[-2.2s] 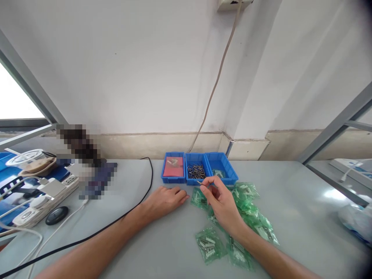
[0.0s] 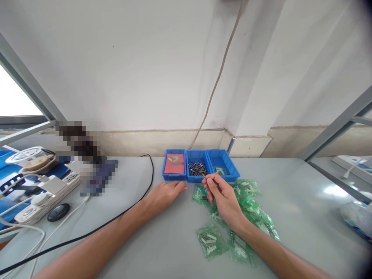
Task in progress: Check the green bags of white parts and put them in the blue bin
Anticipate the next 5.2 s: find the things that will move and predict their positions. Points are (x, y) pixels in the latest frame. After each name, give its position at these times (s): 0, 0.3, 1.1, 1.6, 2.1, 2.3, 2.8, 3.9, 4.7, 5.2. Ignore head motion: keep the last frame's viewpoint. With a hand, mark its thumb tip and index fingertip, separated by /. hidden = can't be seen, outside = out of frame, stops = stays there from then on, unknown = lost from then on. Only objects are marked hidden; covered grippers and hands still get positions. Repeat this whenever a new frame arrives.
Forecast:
left hand: (185, 191)/(181, 190) (185, 191)/(181, 190) (186, 192)/(182, 192) (187, 194)/(183, 193) (187, 194)/(183, 194) (188, 194)/(183, 194) (187, 193)/(184, 193) (187, 177)/(189, 187) stops
right hand: (207, 177)/(204, 182) (208, 176)/(205, 183) (209, 176)/(206, 186) (209, 176)/(205, 185) (205, 180)/(207, 183) (206, 180)/(206, 185) (209, 174)/(205, 178) (188, 212)/(176, 199) (187, 214)/(174, 210) (186, 216)/(173, 209)

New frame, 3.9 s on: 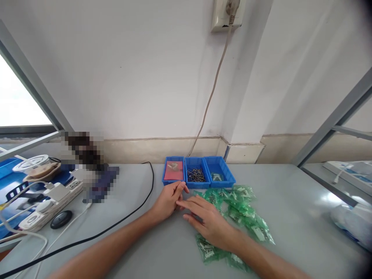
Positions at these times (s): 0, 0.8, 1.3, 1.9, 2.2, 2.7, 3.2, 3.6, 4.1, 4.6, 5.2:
small metal screw: hidden hidden hidden hidden hidden (186, 201) (196, 192) (195, 190) (197, 189) (198, 189) (201, 186)
left hand: (185, 183)/(187, 193) (184, 180)/(186, 193) (184, 180)/(186, 194) (185, 182)/(186, 195) (188, 185)/(187, 197) (188, 189)/(187, 201) (192, 201)/(189, 200) (189, 205)/(189, 201) (191, 201)/(189, 201) (190, 201)/(189, 200) (187, 201)/(192, 203)
right hand: (186, 216)/(175, 204) (186, 219)/(174, 215) (185, 221)/(173, 214) (184, 219)/(173, 213) (186, 215)/(177, 214) (194, 201)/(191, 204) (200, 192)/(200, 196) (200, 190)/(200, 193) (201, 188)/(202, 191) (202, 188)/(203, 191) (204, 186)/(205, 189)

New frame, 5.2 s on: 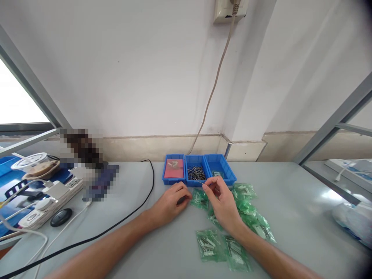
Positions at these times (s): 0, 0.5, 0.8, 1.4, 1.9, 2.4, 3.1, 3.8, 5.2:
left hand: (187, 199)/(192, 201) (188, 197)/(192, 199) (187, 197)/(192, 198) (185, 197)/(191, 198) (183, 196)/(190, 197) (182, 196)/(189, 197) (184, 195)/(188, 195) (183, 193)/(185, 194) (184, 195)/(185, 197)
right hand: (204, 184)/(206, 187) (205, 184)/(207, 186) (204, 184)/(207, 186) (204, 183)/(204, 183) (208, 182)/(204, 182) (208, 183)/(204, 181) (208, 182)/(204, 181) (209, 182)/(202, 179) (205, 184)/(208, 184)

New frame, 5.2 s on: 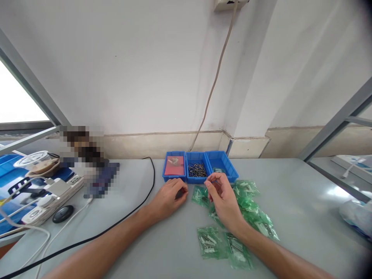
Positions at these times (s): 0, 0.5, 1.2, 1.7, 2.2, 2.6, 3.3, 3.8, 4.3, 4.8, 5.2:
left hand: (185, 193)/(186, 194) (182, 186)/(182, 188) (181, 185)/(180, 189) (181, 187)/(181, 191) (182, 190)/(179, 195) (182, 190)/(179, 195) (182, 190)/(181, 193) (183, 190)/(183, 190) stops

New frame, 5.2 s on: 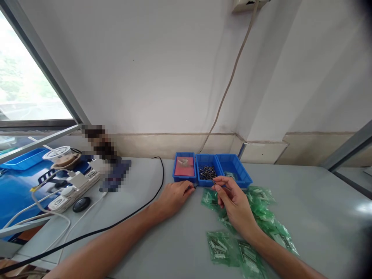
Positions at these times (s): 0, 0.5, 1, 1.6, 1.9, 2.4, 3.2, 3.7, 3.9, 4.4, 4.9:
right hand: (216, 184)/(215, 181) (216, 184)/(213, 180) (216, 184)/(212, 182) (216, 184)/(212, 182) (215, 184)/(212, 183) (217, 183)/(212, 183) (217, 183)/(212, 180) (217, 183)/(212, 183) (219, 181)/(215, 186) (214, 185)/(216, 188) (218, 182)/(214, 185)

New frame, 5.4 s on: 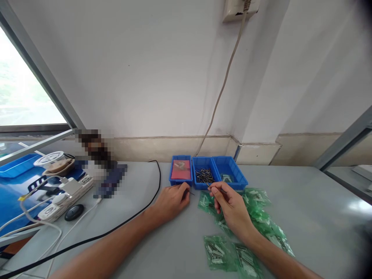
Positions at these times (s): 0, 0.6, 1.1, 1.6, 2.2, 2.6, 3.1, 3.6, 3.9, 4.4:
small metal screw: (209, 188) (214, 185) (217, 185) (211, 189) (213, 186) (209, 191) (209, 186) (208, 191) (209, 187) (210, 186)
right hand: (212, 187)/(209, 189) (216, 184)/(213, 193) (218, 181)/(222, 198) (210, 188)/(213, 191) (214, 185)/(211, 188) (209, 190)/(212, 194) (211, 188)/(209, 189) (209, 190)/(211, 191) (211, 188)/(209, 189) (211, 187)/(209, 189)

